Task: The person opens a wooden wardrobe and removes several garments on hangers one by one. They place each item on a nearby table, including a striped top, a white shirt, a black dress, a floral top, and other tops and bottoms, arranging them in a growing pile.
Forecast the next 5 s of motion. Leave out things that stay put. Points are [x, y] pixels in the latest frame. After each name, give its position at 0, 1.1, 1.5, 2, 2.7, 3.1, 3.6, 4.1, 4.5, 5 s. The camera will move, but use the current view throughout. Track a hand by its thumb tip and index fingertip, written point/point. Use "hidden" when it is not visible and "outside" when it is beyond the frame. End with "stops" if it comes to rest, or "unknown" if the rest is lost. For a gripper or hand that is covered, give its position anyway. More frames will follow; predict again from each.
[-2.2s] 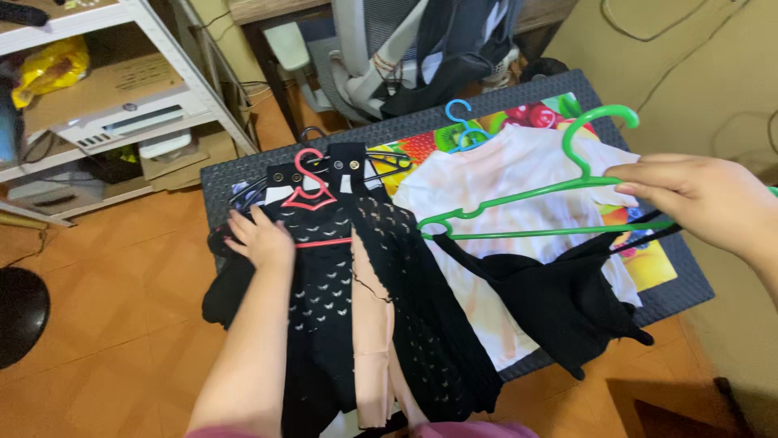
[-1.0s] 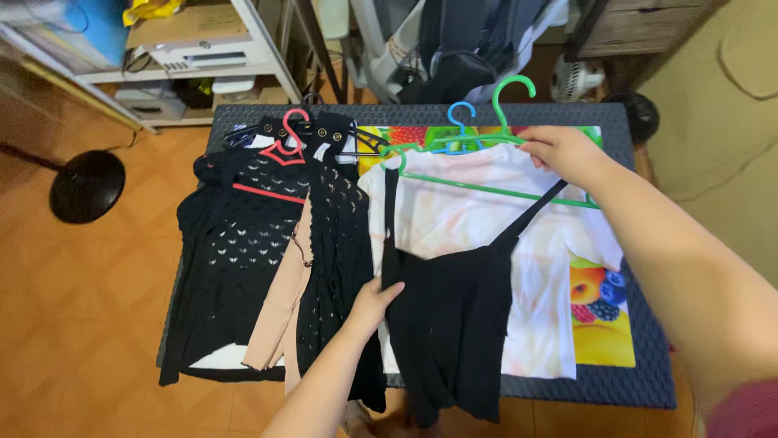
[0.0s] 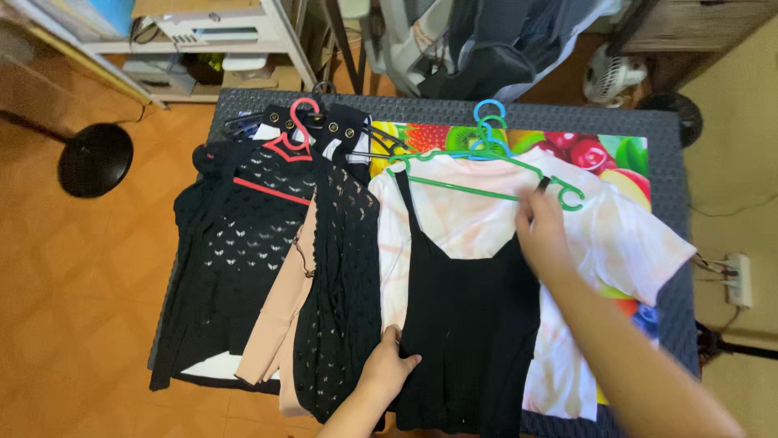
black strappy top on green hanger: [468, 316] [445, 291] stops
left hand: [418, 358]/[399, 338] outside unknown
right hand: [522, 213]/[521, 198] outside unknown

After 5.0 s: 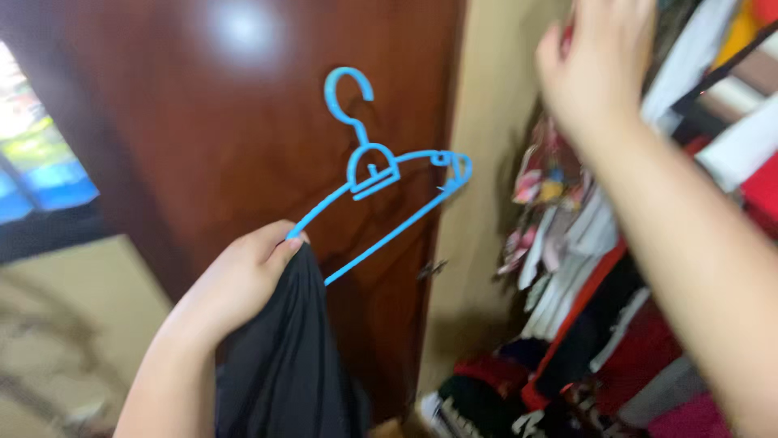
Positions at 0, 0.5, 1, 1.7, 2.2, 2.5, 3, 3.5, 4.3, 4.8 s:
black t-shirt on light blue hanger: [286, 353] outside outside outside outside outside outside outside outside outside
left hand: [299, 240]/[300, 245] outside unknown
right hand: [559, 45]/[568, 21] outside outside outside outside outside outside outside outside outside/[148, 426]

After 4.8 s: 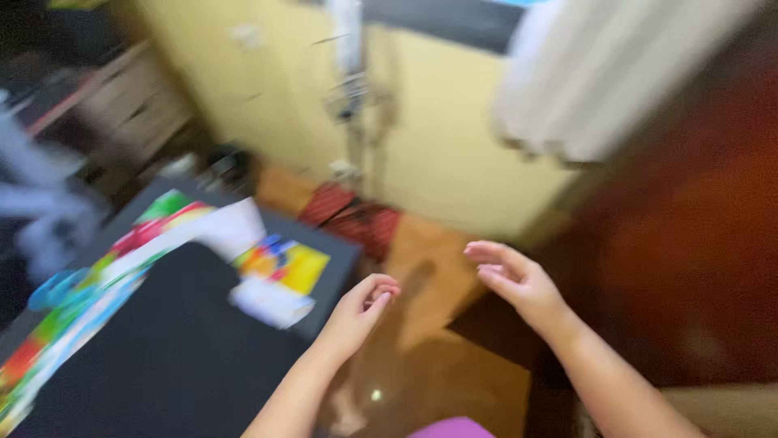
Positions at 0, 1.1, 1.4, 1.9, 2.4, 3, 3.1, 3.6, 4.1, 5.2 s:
red floral top on blue hanger: hidden hidden hidden hidden hidden hidden hidden outside outside [690, 320]

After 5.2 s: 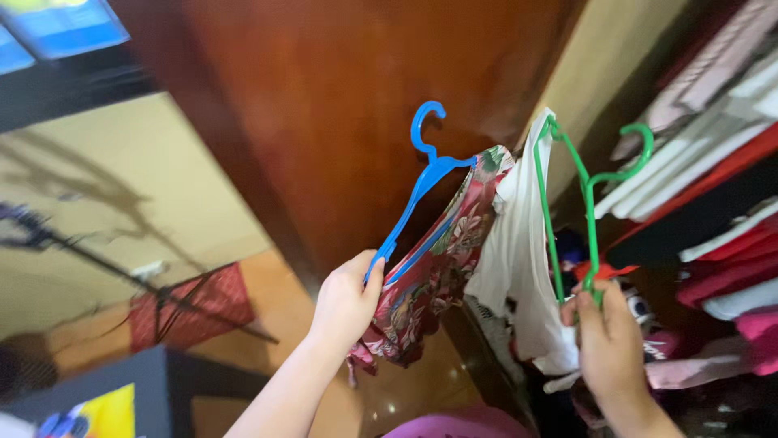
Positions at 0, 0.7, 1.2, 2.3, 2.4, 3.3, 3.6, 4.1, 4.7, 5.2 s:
red floral top on blue hanger: [432, 268] outside outside outside outside outside outside outside outside outside
white top on green hanger: [517, 255] [270, 437] outside outside outside [103, 433] stops
left hand: [380, 261]/[382, 259] outside outside outside outside outside outside outside outside outside
right hand: [584, 296]/[575, 295] outside outside outside outside outside outside outside outside outside

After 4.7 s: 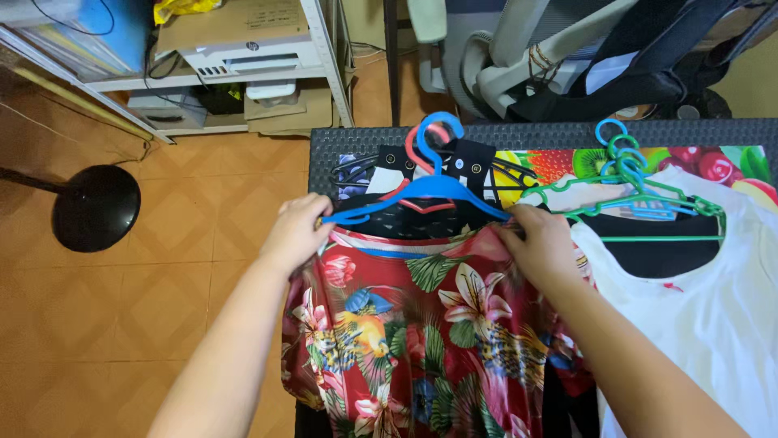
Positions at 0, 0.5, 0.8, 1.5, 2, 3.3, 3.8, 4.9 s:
left hand: [334, 226]/[324, 216] [389, 235]/[379, 204] [429, 317]/[419, 280] outside unknown
right hand: [497, 231]/[509, 219] [472, 194]/[483, 171] [544, 260]/[573, 233] outside unknown

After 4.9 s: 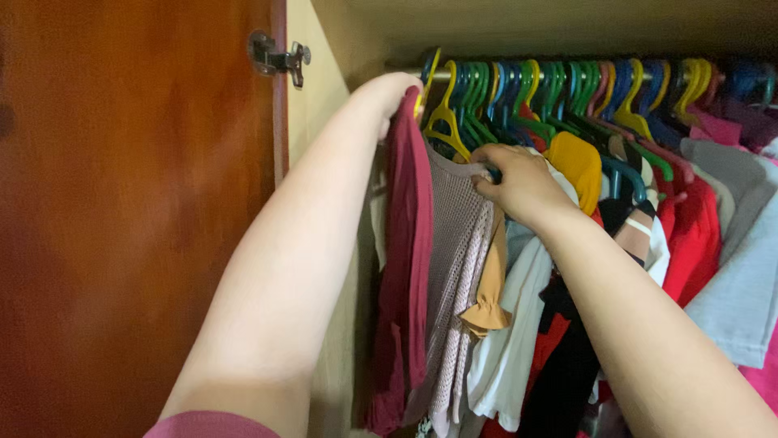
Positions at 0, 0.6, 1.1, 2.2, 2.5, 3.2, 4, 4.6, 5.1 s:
maroon top on teal hanger: [404, 262] [401, 295] [370, 276] [353, 362] outside hidden hidden hidden hidden
left hand: [420, 89]/[418, 99] [423, 147]/[418, 156] [412, 88]/[410, 97] [361, 221]/[368, 227] [318, 354]/[343, 323] unknown
right hand: [476, 185]/[477, 159] [415, 134]/[438, 147] [438, 163]/[451, 154] [455, 162]/[459, 149] [441, 270]/[438, 243] unknown

